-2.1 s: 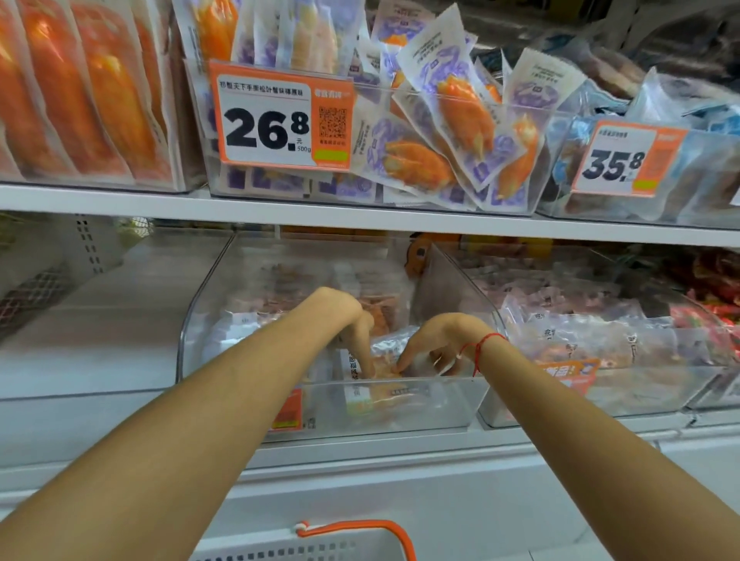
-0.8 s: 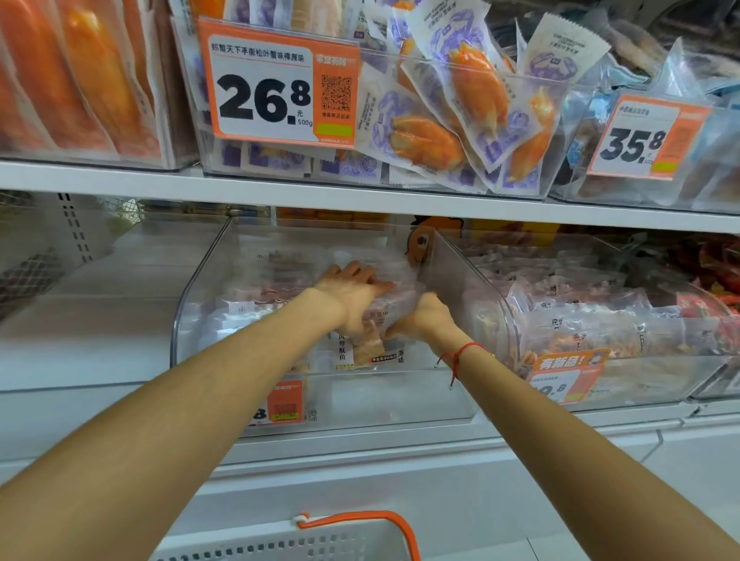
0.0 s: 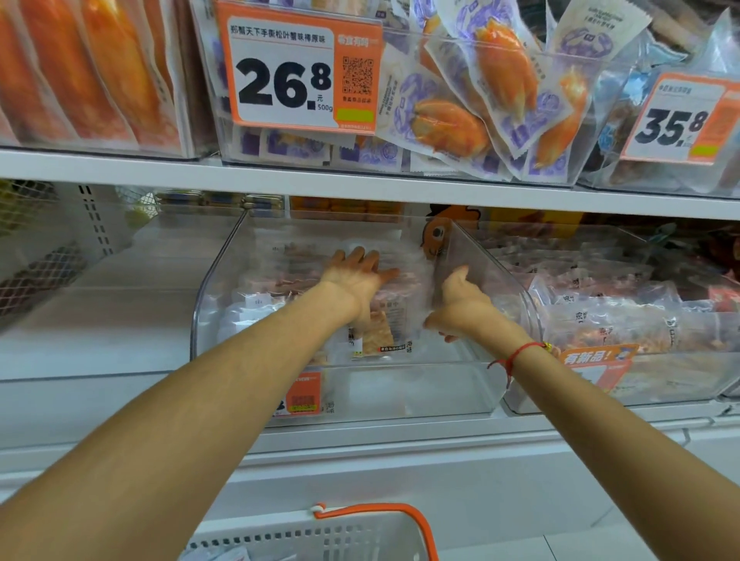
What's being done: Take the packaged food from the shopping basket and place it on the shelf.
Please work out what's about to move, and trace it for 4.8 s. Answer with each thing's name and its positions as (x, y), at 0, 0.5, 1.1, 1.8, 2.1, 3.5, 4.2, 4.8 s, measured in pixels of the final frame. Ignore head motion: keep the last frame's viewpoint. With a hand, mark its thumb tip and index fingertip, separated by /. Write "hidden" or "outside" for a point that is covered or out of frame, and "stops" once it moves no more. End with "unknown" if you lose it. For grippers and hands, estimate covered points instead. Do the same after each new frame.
left hand: (381, 312)/(400, 260) (373, 313)/(369, 316) (372, 318)/(357, 313) (326, 460)/(345, 440) outside outside outside outside
right hand: (424, 322)/(446, 275) (390, 339)/(375, 339) (413, 335)/(389, 335) (428, 474)/(408, 468) outside outside outside outside

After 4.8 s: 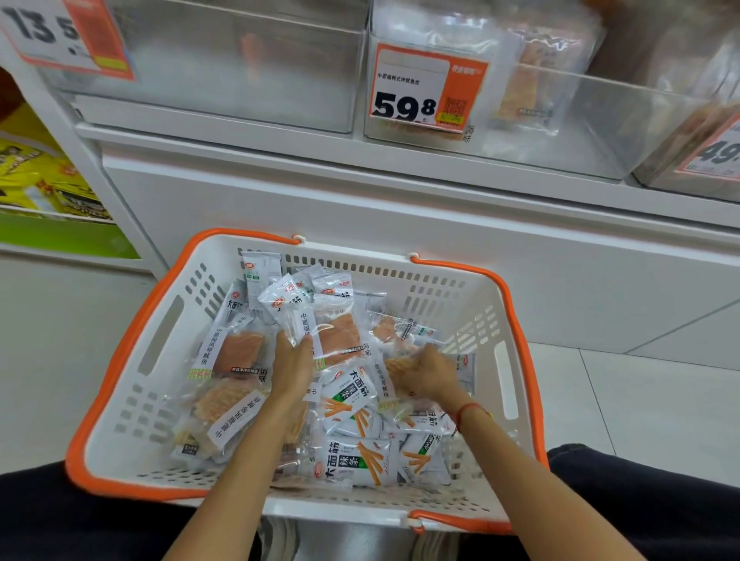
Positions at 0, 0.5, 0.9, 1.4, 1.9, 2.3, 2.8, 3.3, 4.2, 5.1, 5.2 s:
clear packet of reddish dried squid: (331, 335) (337, 330) (353, 328) (410, 294) (666, 18) outside (578, 51) (569, 61) hidden hidden hidden
clear packet of golden dried squid: (399, 372) (394, 326) (368, 325) (415, 292) (610, 66) outside (548, 75) (544, 84) (542, 92) stops
clear packet of ridged golden squid: (228, 408) (228, 408) (228, 408) (228, 408) (228, 408) (228, 408) (228, 408) (228, 408) (228, 408) (291, 412) (308, 406)
clear packet of red-brown dried squid: (234, 352) (234, 352) (234, 352) (234, 352) hidden hidden hidden hidden hidden (246, 343) (271, 336)
left hand: (308, 335)/(289, 326) (336, 331)/(328, 324) (322, 325)/(332, 331) (407, 296)/(385, 274) (579, 93)/(544, 44) (593, 12)/outside (523, 75)/(511, 36) (518, 66)/(516, 22) (409, 203)/(418, 200) (295, 371)/(263, 335) (312, 369)/(294, 340)
right hand: (396, 371)/(410, 367) (405, 320)/(405, 306) (369, 315)/(395, 296) (425, 275)/(435, 279) (668, 50)/(654, 22) (637, 9)/(670, 0) (564, 90)/(606, 66) (571, 85)/(590, 42) (504, 216)/(496, 215) (303, 403)/(327, 410) (329, 399)/(344, 403)

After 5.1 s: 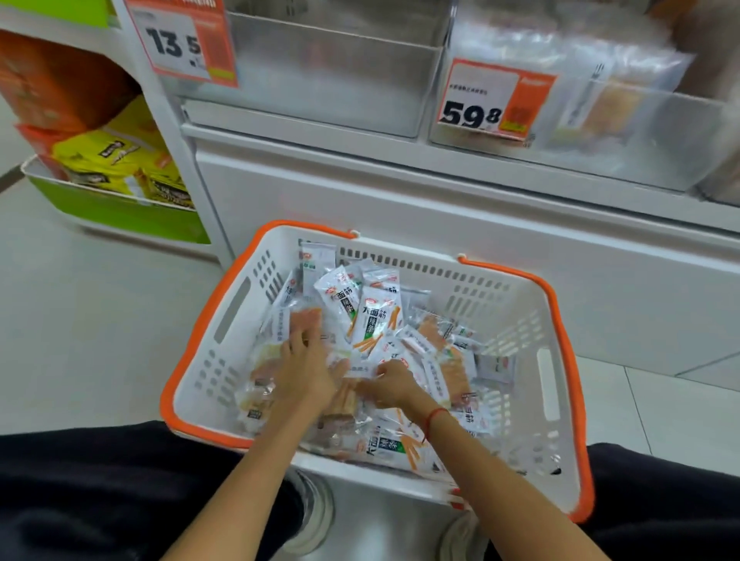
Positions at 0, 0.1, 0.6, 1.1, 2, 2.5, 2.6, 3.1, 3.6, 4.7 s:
clear packet of ridged golden squid: (340, 391) (356, 387) (410, 377) (428, 348) (466, 354) (452, 349) (448, 339) (458, 325) (539, 206) (638, 102)
clear packet of red-brown dried squid: (301, 326) (323, 322) (345, 326) stops
clear squid packet with white label: hidden hidden (438, 395) (420, 394) (429, 403) stops
left hand: (345, 354)/(318, 320) (361, 353)/(346, 326) (390, 372)/(358, 355) (413, 354)/(400, 353) (401, 310)/(407, 319) (399, 303)/(430, 320) (414, 307)/(435, 314) (444, 329)/(437, 306) (521, 203)/(521, 170) (607, 89)/(602, 58)
right hand: (350, 385)/(372, 393) (373, 384)/(388, 388) (451, 385)/(454, 368) (453, 347)/(452, 334) (455, 321)/(442, 316) (457, 324)/(456, 320) (452, 313)/(456, 310) (450, 290)/(451, 283) (566, 202)/(599, 141) (667, 89)/(706, 89)

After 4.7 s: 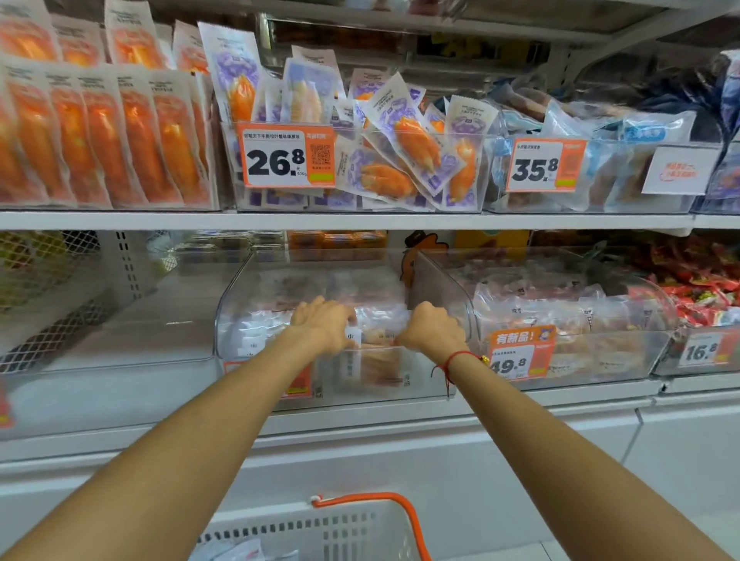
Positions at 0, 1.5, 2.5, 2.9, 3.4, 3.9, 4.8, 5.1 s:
clear packet of ridged golden squid: (376, 353) (369, 367) stops
clear packet of red-brown dried squid: outside outside outside outside outside outside (338, 393) (386, 306)
clear packet of tan dried squid: hidden hidden outside outside outside outside (321, 410) (378, 311)
left hand: (359, 341)/(354, 317) outside outside outside outside outside (322, 416)/(313, 380) (369, 320)/(347, 287)
right hand: (397, 334)/(415, 334) outside outside outside outside outside/(277, 551) (360, 384)/(369, 353) (402, 305)/(419, 289)

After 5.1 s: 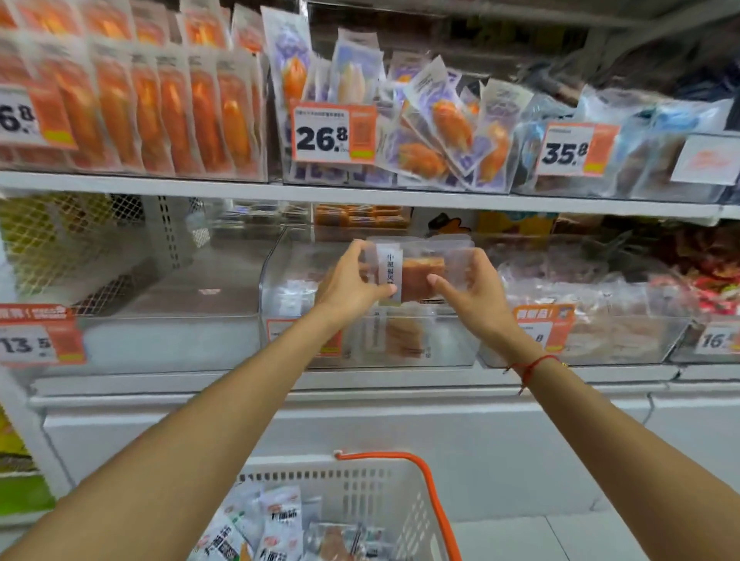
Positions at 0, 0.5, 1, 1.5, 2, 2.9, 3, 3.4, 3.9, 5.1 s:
clear packet of red-brown dried squid: (416, 275) (407, 288) (408, 305) (406, 325) (400, 335) stops
clear packet of tan dried squid: (412, 276) (403, 289) (406, 305) (406, 324) (400, 333) hidden hidden hidden hidden hidden
clear squid packet with white label: outside outside outside outside outside outside outside outside outside (310, 535)
left hand: (399, 288)/(381, 257) (392, 299)/(369, 274) (380, 287)/(374, 266) (381, 292)/(391, 291) (373, 304)/(379, 306) (274, 495)/(288, 487) (256, 541)/(270, 536) outside outside outside
right hand: (431, 276)/(447, 262) (417, 288)/(433, 279) (424, 309)/(440, 280) (429, 302)/(417, 300) (426, 302)/(405, 307) (374, 491)/(358, 495) (362, 538)/(346, 544) outside outside (335, 529)/(327, 533)

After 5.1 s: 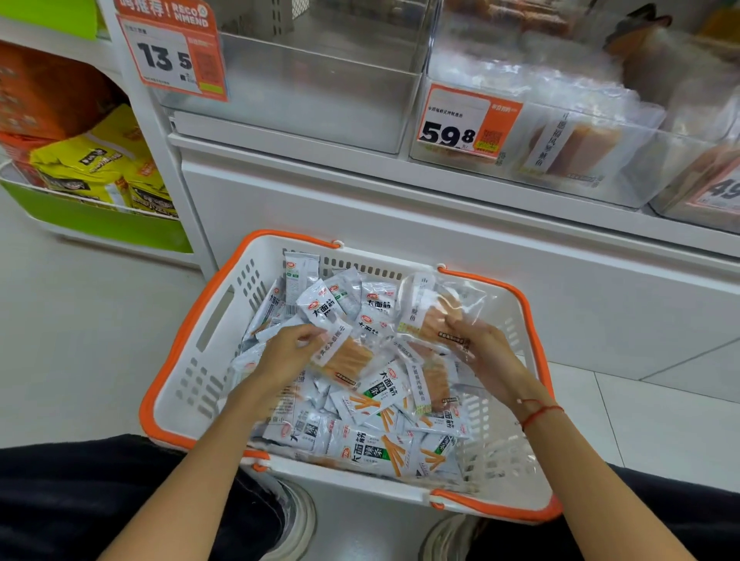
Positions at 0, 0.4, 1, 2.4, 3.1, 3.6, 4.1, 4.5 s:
clear squid packet with white label: (437, 315) (385, 341) (435, 271) (535, 0) (524, 19) (510, 46) (516, 45) hidden
clear packet of golden squid strips: (343, 355) (377, 342) (432, 271) (525, 9) (517, 29) (505, 53) (512, 52) hidden
left hand: (326, 334)/(330, 333) (345, 333)/(364, 335) (411, 263)/(393, 242) (474, 33)/outside (482, 46)/(474, 35) (468, 55)/(465, 59) (473, 52)/(473, 54) (487, 44)/(478, 58)
right hand: (446, 320)/(437, 321) (399, 343)/(407, 333) (435, 281)/(470, 249) (503, 84)/(535, 67) (515, 64)/(509, 56) (518, 85)/(507, 76) (520, 87)/(508, 80) (534, 110)/(517, 102)

